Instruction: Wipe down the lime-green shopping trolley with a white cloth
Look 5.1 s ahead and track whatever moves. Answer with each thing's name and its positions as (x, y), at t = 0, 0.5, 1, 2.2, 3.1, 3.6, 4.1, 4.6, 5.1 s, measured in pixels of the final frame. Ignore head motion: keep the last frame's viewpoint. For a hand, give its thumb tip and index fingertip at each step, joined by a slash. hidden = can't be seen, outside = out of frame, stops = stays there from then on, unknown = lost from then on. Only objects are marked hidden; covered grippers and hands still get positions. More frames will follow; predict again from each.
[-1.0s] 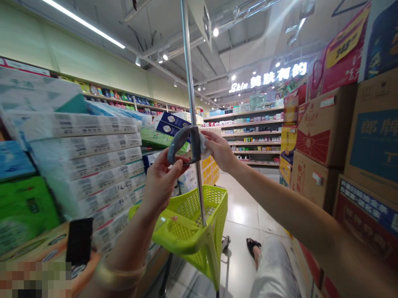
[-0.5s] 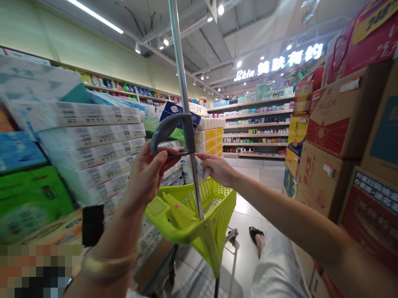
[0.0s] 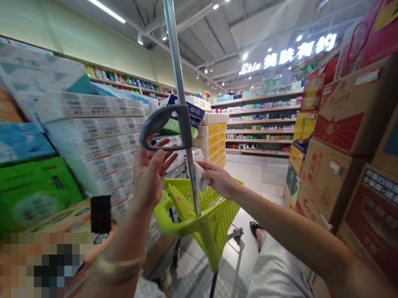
lime-green shopping trolley: (202, 211) (203, 210) (203, 209) (203, 210) (204, 202) (202, 203) (203, 205) (204, 209) (204, 210)
white cloth: (200, 177) (194, 203) (194, 212) (201, 228) (193, 212) (193, 215) (193, 216) (187, 226) (187, 228)
left hand: (166, 151)/(159, 139) (188, 194)/(184, 181) (189, 214)/(183, 197) (203, 231)/(200, 224) (187, 218)/(176, 203) (187, 221)/(174, 206) (181, 224)/(174, 211) (184, 232)/(174, 215) (172, 237)/(174, 219)
right hand: (201, 180)/(192, 168) (193, 200)/(185, 190) (193, 218)/(188, 210) (202, 236)/(202, 218) (195, 212)/(194, 203) (192, 218)/(193, 201) (188, 225)/(185, 226) (191, 234)/(183, 215) (191, 236)/(183, 222)

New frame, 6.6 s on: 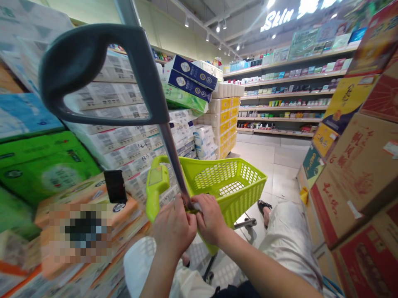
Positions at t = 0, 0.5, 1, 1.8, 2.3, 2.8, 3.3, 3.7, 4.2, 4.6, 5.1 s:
white cloth: (197, 206) (199, 208) (201, 209) (200, 208) (208, 204) (212, 201) (217, 199) (214, 202) (221, 201) (222, 200) (218, 199)
left hand: (185, 212)/(182, 197) (185, 212)/(182, 202) (185, 210)/(182, 198) (185, 209)/(182, 197) (190, 204)/(184, 200) (188, 202)/(184, 201) (184, 201)/(173, 187) (203, 218)/(210, 194) (206, 218)/(207, 200) (206, 218)/(206, 199) (204, 215)/(203, 196)
right hand: (201, 214)/(192, 205) (202, 215)/(195, 206) (202, 214)/(195, 204) (202, 214)/(195, 204) (210, 210)/(201, 201) (213, 208)/(204, 198) (220, 206)/(211, 196) (215, 208)/(208, 198) (222, 207)/(214, 198) stops

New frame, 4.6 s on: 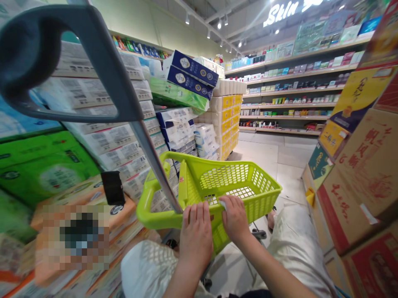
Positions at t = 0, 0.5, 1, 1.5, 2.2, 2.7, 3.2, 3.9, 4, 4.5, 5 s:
white cloth: (223, 204) (218, 203) (213, 202) (210, 203) (216, 201) (216, 201) (215, 201) (222, 200) (212, 202) stops
left hand: (206, 223)/(206, 203) (203, 220)/(202, 200) (202, 217)/(201, 198) stops
right hand: (224, 211)/(215, 201) (223, 208)/(214, 199) (219, 208)/(209, 199) (217, 207)/(207, 198) (222, 206)/(212, 197) (221, 206)/(211, 196) (219, 206)/(210, 197) (226, 205)/(217, 196) (219, 207)/(210, 197) stops

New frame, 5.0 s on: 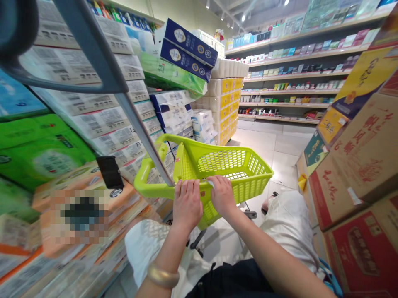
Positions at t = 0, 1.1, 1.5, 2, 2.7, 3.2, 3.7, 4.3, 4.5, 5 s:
white cloth: (211, 184) (211, 185) (222, 182) (224, 182) (224, 183) (230, 185) (224, 184) (226, 185) (230, 185) (232, 183)
left hand: (197, 198)/(199, 181) (198, 199)/(200, 182) (198, 199)/(201, 181) (197, 197)/(201, 180) (195, 193)/(199, 177) (213, 193)/(215, 178) stops
right hand: (215, 188)/(207, 180) (217, 188)/(208, 182) (225, 186)/(216, 180) (227, 186)/(219, 179) (230, 186)/(221, 179) (234, 188)/(226, 180) (228, 188)/(221, 180) (232, 189)/(223, 180) (233, 188)/(226, 180) (235, 188)/(228, 180)

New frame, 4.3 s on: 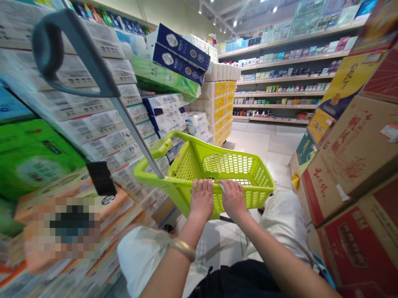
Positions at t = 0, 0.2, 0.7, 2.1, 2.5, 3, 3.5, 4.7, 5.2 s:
white cloth: (221, 187) (225, 187) (227, 185) (218, 183) (228, 182) (229, 181) (224, 181) (235, 181) (232, 182)
right hand: (227, 191)/(219, 183) (228, 190)/(221, 182) (230, 190)/(223, 182) (223, 186)/(215, 180) (231, 186)/(224, 180) (233, 185)/(225, 178) (229, 184)/(222, 178) (237, 185)/(230, 178) (235, 184)/(228, 177)

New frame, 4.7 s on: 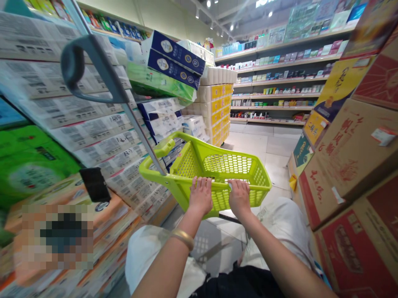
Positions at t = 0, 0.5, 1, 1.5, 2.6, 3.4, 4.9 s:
white cloth: (230, 185) (228, 186) (223, 186) (222, 187) (216, 188) (231, 189) (217, 187)
right hand: (233, 189)/(226, 182) (231, 188)/(224, 182) (227, 190)/(219, 183) (227, 191)/(219, 183) (222, 192)/(215, 183) (235, 192)/(227, 184) (222, 190)/(215, 183)

